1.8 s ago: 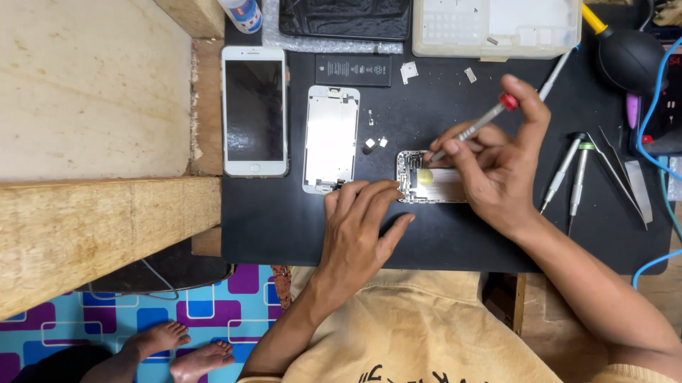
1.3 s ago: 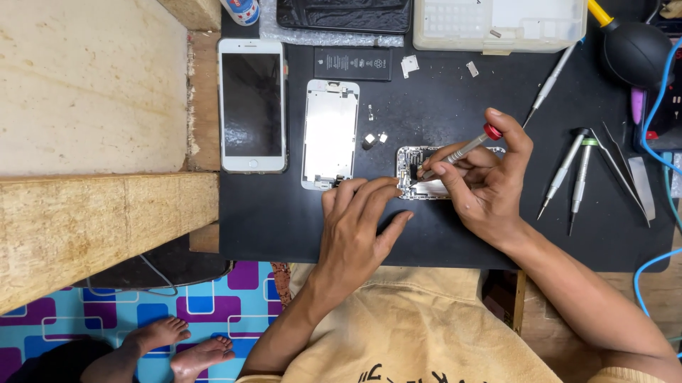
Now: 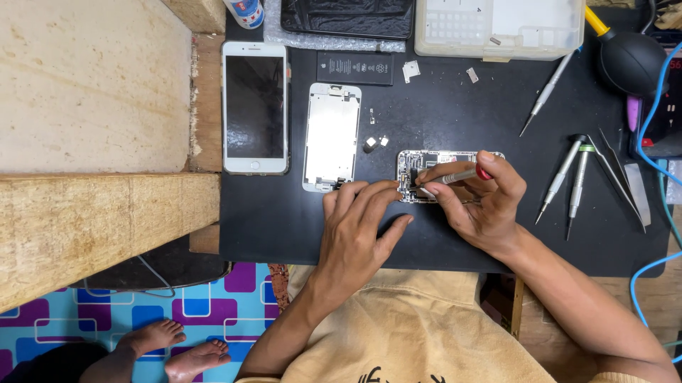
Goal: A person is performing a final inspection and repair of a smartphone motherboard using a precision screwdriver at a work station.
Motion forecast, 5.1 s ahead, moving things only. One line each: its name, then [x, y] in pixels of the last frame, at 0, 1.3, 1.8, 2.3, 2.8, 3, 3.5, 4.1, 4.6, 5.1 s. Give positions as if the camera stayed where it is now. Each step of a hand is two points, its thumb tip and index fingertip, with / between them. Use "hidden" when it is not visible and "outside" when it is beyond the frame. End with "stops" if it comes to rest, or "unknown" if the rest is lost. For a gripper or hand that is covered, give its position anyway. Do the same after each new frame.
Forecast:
red-capped precision screwdriver: [453, 177] [435, 186] [433, 184] [435, 186] [436, 184] [433, 187] [430, 188] [452, 90] [378, 98] [392, 89]
right hand: [434, 184]/[484, 142] [423, 191]/[442, 167] [419, 187]/[438, 165] [419, 189]/[441, 169] [423, 188]/[442, 164] [417, 191]/[435, 170] [415, 190]/[433, 171] [453, 109]/[433, 82] [385, 117]/[375, 108] [383, 113]/[380, 111]

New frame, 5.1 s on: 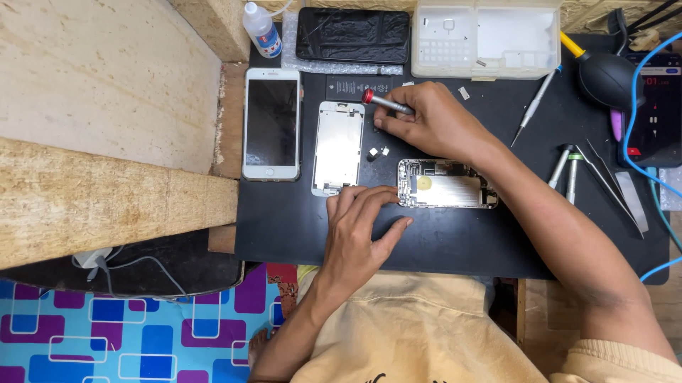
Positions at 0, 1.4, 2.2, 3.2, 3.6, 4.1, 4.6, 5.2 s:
red-capped precision screwdriver: [392, 105] [457, 211] [450, 176] [435, 176] [436, 200] [433, 203] [467, 173] [432, 87]
left hand: [411, 218]/[399, 202] [413, 201]/[416, 197] [400, 197]/[403, 187] [402, 208]/[406, 201] [412, 210]/[408, 195] [411, 208]/[409, 189] [411, 210]/[410, 196] [411, 212]/[408, 188]
right hand: [385, 126]/[382, 125] [429, 194]/[425, 192] [425, 196]/[439, 206] [416, 199]/[426, 202] [427, 210]/[419, 200] [427, 210]/[415, 200] [444, 183]/[442, 184] [422, 96]/[440, 70]

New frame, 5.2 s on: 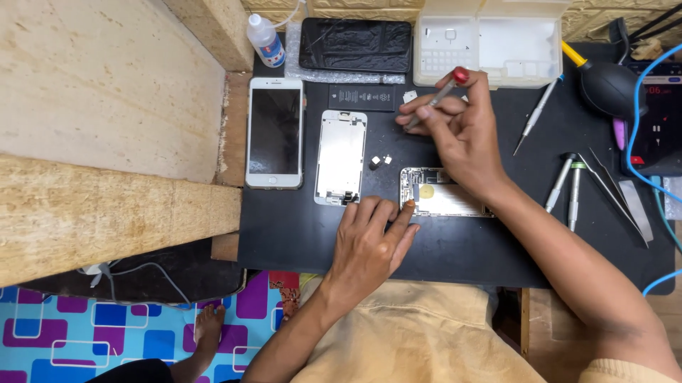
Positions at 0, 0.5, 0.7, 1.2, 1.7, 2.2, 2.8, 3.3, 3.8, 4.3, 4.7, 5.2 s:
red-capped precision screwdriver: [434, 102] [420, 103] [420, 103] [419, 104] [428, 105] [437, 105] [435, 105] [440, 108] [452, 184] [446, 182] stops
right hand: [424, 110]/[441, 86] [415, 106]/[439, 76] [413, 106]/[437, 77] [413, 106]/[437, 76] [420, 108]/[450, 73] [422, 110]/[464, 62] [418, 111]/[456, 64] [423, 113]/[467, 66] [434, 191]/[480, 154] [426, 191]/[465, 158] stops

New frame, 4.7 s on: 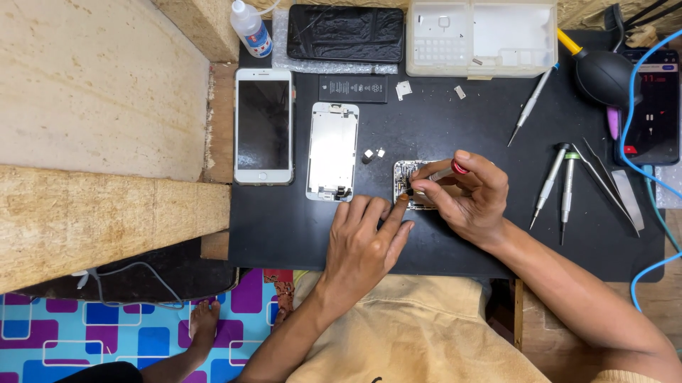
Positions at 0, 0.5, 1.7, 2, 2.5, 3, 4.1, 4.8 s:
right hand: [422, 183]/[461, 149] [425, 181]/[464, 145] [419, 184]/[441, 151] [415, 186]/[438, 155] [426, 183]/[460, 146] [424, 183]/[457, 148] [426, 184]/[461, 149] [420, 187]/[445, 159]

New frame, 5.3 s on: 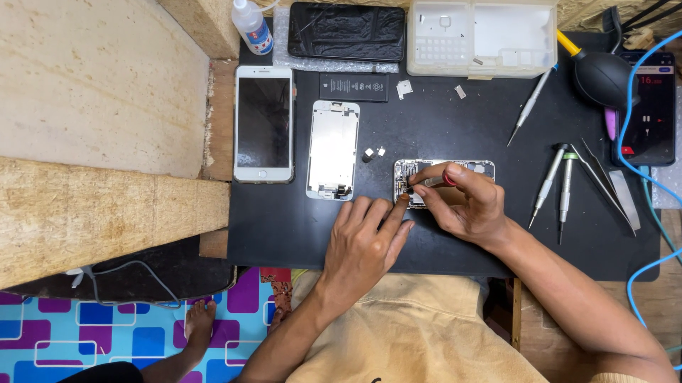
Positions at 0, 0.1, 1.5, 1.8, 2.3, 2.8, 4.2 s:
red-capped precision screwdriver: [434, 182] [433, 182] [429, 184] [429, 184] [428, 187] [459, 154] [418, 104]
left hand: [411, 219]/[407, 197] [411, 219]/[407, 198] [409, 216]/[404, 198] [409, 217]/[405, 198] [409, 221]/[407, 201] [411, 222]/[409, 204] [417, 230]/[418, 208]
right hand: [419, 187]/[444, 163] [418, 188]/[442, 164] [416, 186]/[436, 166] [412, 187]/[432, 164] [412, 188]/[432, 167] [438, 161]/[491, 119] [410, 110]/[454, 64]

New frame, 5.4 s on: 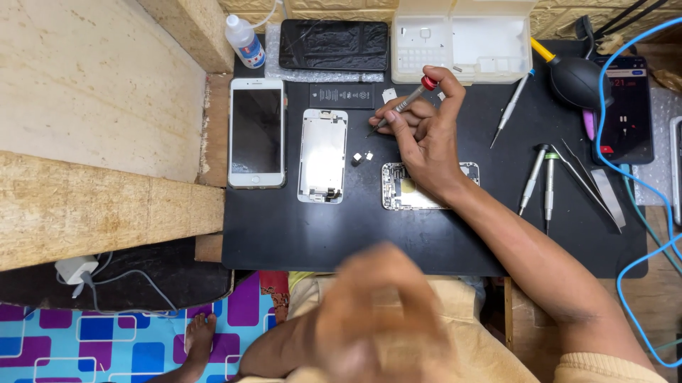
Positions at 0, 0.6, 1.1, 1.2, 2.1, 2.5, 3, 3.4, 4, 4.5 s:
red-capped precision screwdriver: [401, 107] [407, 97] [402, 99] [402, 99] [406, 100] [439, 163] [431, 179] [426, 182] [415, 197] [413, 198]
left hand: [335, 273]/[332, 265] [392, 205]/[379, 181] [392, 208]/[381, 183] [391, 208]/[382, 183] stops
right hand: [390, 116]/[427, 70] [396, 108]/[434, 62] [391, 109]/[429, 61] [391, 109]/[428, 61] [396, 111]/[434, 63] [421, 169]/[468, 128] [413, 190]/[451, 151] [410, 190]/[442, 153] [404, 202]/[421, 182] [399, 201]/[417, 184]

